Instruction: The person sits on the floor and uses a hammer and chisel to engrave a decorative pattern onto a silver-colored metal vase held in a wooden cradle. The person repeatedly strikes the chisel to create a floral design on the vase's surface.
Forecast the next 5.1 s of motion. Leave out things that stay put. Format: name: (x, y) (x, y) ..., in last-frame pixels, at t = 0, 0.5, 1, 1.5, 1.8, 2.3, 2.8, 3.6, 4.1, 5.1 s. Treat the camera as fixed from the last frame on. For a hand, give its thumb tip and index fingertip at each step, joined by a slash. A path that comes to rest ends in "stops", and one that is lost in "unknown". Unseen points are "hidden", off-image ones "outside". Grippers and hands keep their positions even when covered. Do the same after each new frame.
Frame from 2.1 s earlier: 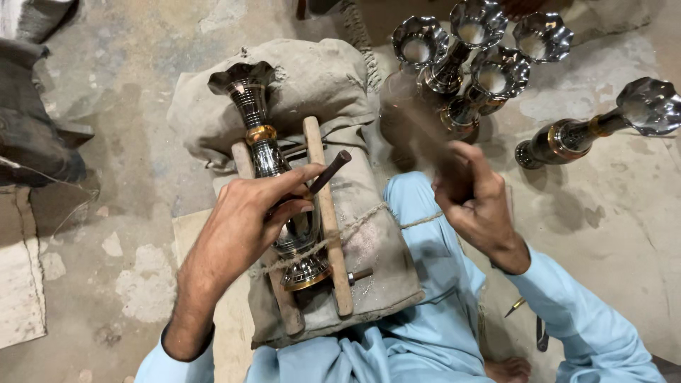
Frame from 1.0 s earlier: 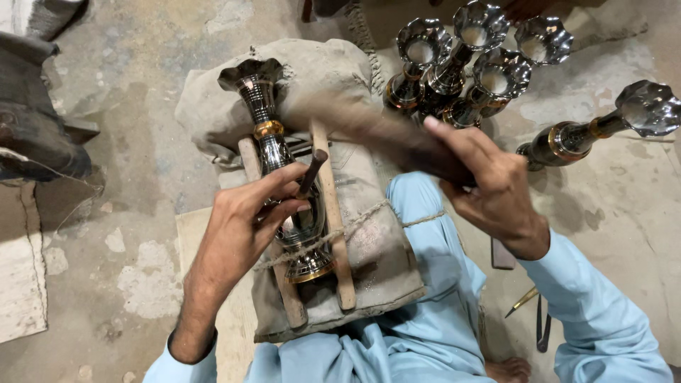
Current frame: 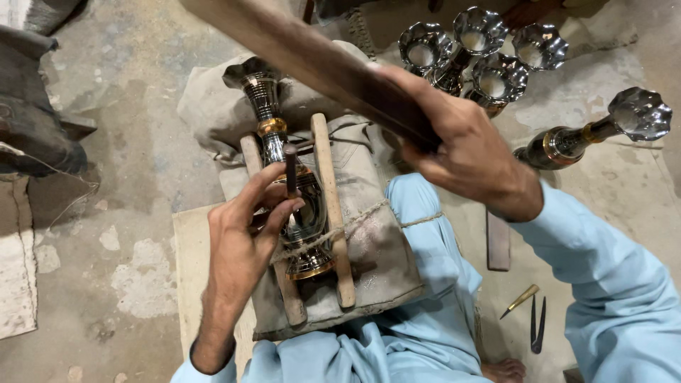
dark metal chisel: (292, 176) (255, 200) (264, 191) (265, 190) (266, 192) (269, 188) (298, 181) (337, 185) (354, 211) (347, 202)
wooden mallet stick: (335, 72) (211, 133) (276, 116) (354, 114) (310, 121) (260, 115) (328, 103) (426, 142) (437, 219) (456, 182)
left hand: (293, 203)/(286, 164) (281, 212)/(245, 189) (284, 209)/(253, 180) (289, 205)/(250, 176) (289, 204)/(252, 179) (293, 202)/(255, 174) (304, 207)/(290, 169) (321, 211)/(333, 171) (303, 220)/(357, 194) (314, 212)/(350, 193)
right hand: (392, 141)/(360, 97) (333, 112)/(265, 92) (382, 128)/(322, 76) (384, 122)/(349, 87) (373, 107)/(320, 76) (374, 105)/(331, 82) (411, 133)/(390, 97) (433, 196)/(433, 167) (423, 220)/(434, 207) (433, 231)/(445, 217)

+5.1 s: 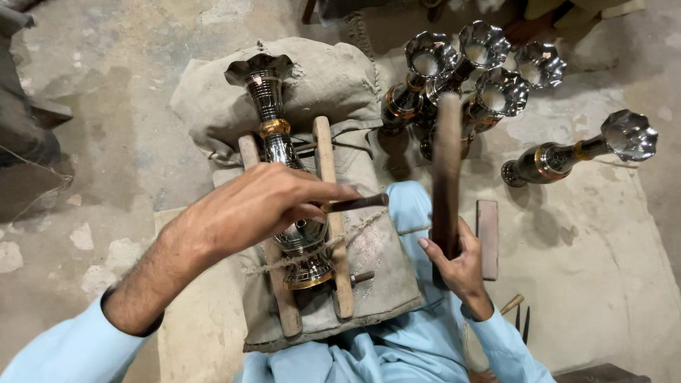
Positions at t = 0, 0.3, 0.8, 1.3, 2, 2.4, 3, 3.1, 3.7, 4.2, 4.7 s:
dark metal chisel: (351, 204) (355, 218) (353, 229) (345, 209) (296, 173) (294, 166) (275, 172) (272, 172) (259, 185) (325, 171) (336, 185)
wooden mallet stick: (446, 191) (469, 205) (470, 255) (483, 223) (438, 57) (362, 108) (293, 83) (274, 72) (294, 98) (360, 126) (432, 159)
left hand: (317, 213)/(354, 195) (323, 214)/(361, 199) (321, 212)/(367, 208) (308, 220)/(346, 198) (290, 198)/(288, 151) (293, 196)/(284, 152) (290, 195)/(268, 158) (291, 196)/(263, 159) (286, 201)/(251, 173) (310, 201)/(318, 158) (317, 211)/(334, 171)
right hand: (422, 238)/(435, 225) (420, 236)/(436, 225) (416, 234)/(423, 242) (426, 230)/(437, 214) (454, 146)/(471, 65) (442, 132)/(398, 64) (385, 87)/(307, 29) (371, 89)/(280, 26) (354, 78)/(276, 63) (401, 148)/(393, 104) (452, 176)/(456, 150)

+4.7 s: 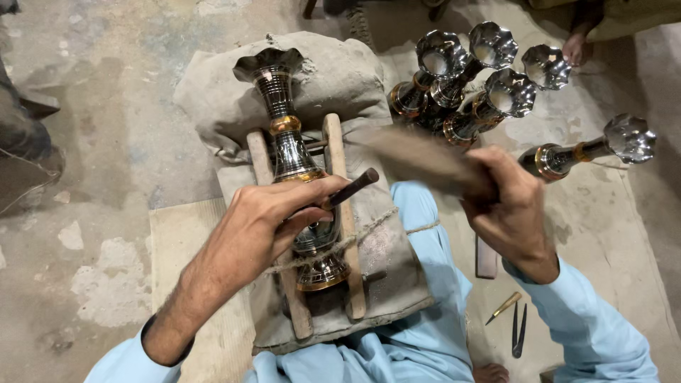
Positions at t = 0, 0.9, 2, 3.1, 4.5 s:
dark metal chisel: (347, 191) (356, 206) (372, 225) (306, 175) (326, 170)
wooden mallet stick: (438, 167) (443, 220) (445, 229) (418, 163) (412, 89)
left hand: (326, 218)/(345, 178) (320, 216)/(361, 204) (343, 217)/(377, 204) (314, 200)/(300, 158) (317, 204)/(316, 162)
right hand: (457, 184)/(463, 159) (443, 220)/(454, 199) (427, 225)/(441, 214) (455, 195)/(444, 153) (449, 164)/(433, 114)

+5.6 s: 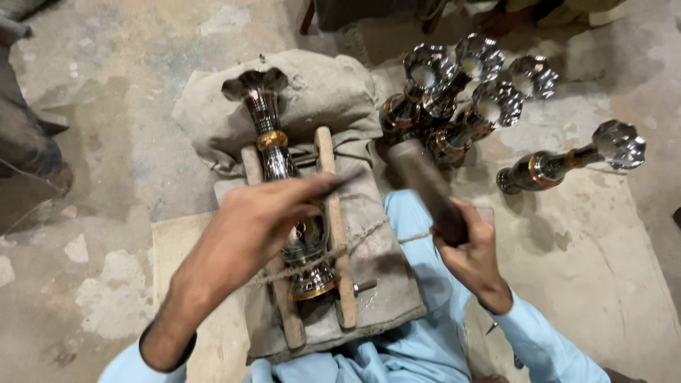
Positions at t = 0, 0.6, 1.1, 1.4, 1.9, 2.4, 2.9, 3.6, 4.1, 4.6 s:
dark metal chisel: (332, 188) (245, 158) (248, 160) (256, 160) (269, 154) (298, 147) (326, 150) (346, 169) (287, 142) (284, 148)
wooden mallet stick: (431, 194) (381, 97) (322, 36) (337, 39) (361, 44) (374, 52) (441, 81) (448, 135) (426, 157) (362, 31)
left hand: (310, 211)/(337, 177) (275, 181)/(243, 150) (282, 180)/(242, 157) (285, 181)/(248, 150) (291, 179)/(264, 145) (305, 182)/(291, 136) (316, 186)/(318, 139) (321, 198)/(341, 157) (295, 179)/(278, 136) (298, 181)/(279, 140)
right hand: (438, 228)/(448, 210) (417, 176)/(411, 110) (359, 39)/outside (365, 37)/(281, 15) (402, 63)/(335, 19) (430, 104)/(377, 41) (458, 162)/(439, 93) (455, 181)/(456, 133) (459, 171)/(416, 132) (440, 60)/(372, 13)

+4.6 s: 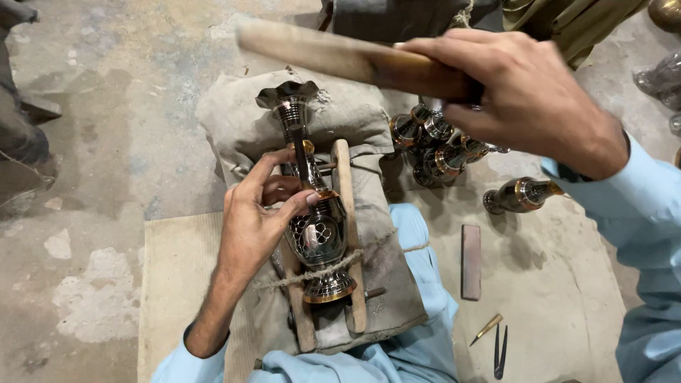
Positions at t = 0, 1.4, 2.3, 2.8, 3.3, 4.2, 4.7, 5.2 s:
dark metal chisel: (302, 163) (301, 173) (330, 178) (346, 189) (357, 201) (326, 166) (324, 167) (313, 166)
wooden mallet stick: (394, 69) (346, 75) (421, 149) (429, 170) (443, 187) (457, 125) (400, 121) (410, 104)
left hand: (313, 195)/(297, 155) (311, 200)/(294, 163) (324, 209)/(327, 167) (327, 216)/(341, 172) (329, 220)/(358, 188) (324, 203)/(322, 158) (324, 205)/(317, 159) (320, 199)/(303, 157)
right hand: (458, 103)/(407, 56) (409, 116)/(365, 63) (470, 176)/(440, 119) (476, 195)/(466, 148) (473, 206)/(462, 169) (486, 158)/(457, 96) (461, 141)/(415, 89) (439, 121)/(390, 68)

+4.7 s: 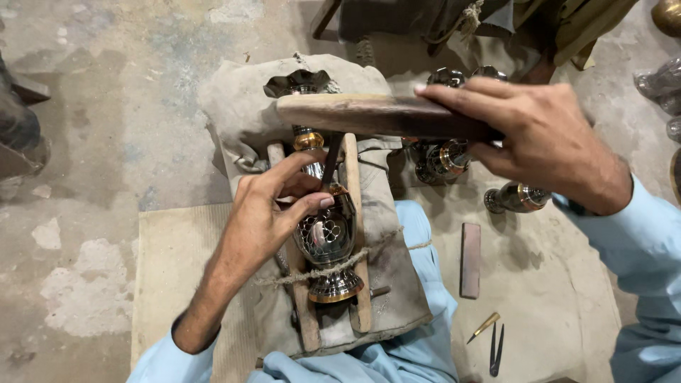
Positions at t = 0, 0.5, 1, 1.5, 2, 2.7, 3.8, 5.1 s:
dark metal chisel: (331, 162) (319, 161) (300, 170) (290, 173) (286, 184) (307, 179) (366, 213) (327, 172)
wooden mallet stick: (410, 117) (421, 100) (396, 87) (329, 45) (268, 69) (342, 105) (440, 187) (432, 75)
left hand: (330, 201)/(324, 153) (325, 194)/(309, 150) (313, 197)/(296, 159) (312, 200)/(284, 164) (310, 205)/(283, 176) (318, 207)/(298, 167) (333, 221)/(367, 198) (323, 206)/(320, 159)
right hand: (470, 140)/(428, 85) (450, 119)/(404, 62) (439, 102)/(371, 50) (430, 77)/(369, 26) (373, 101)/(303, 27) (425, 124)/(379, 63) (482, 196)/(475, 172) (462, 131)/(441, 71)

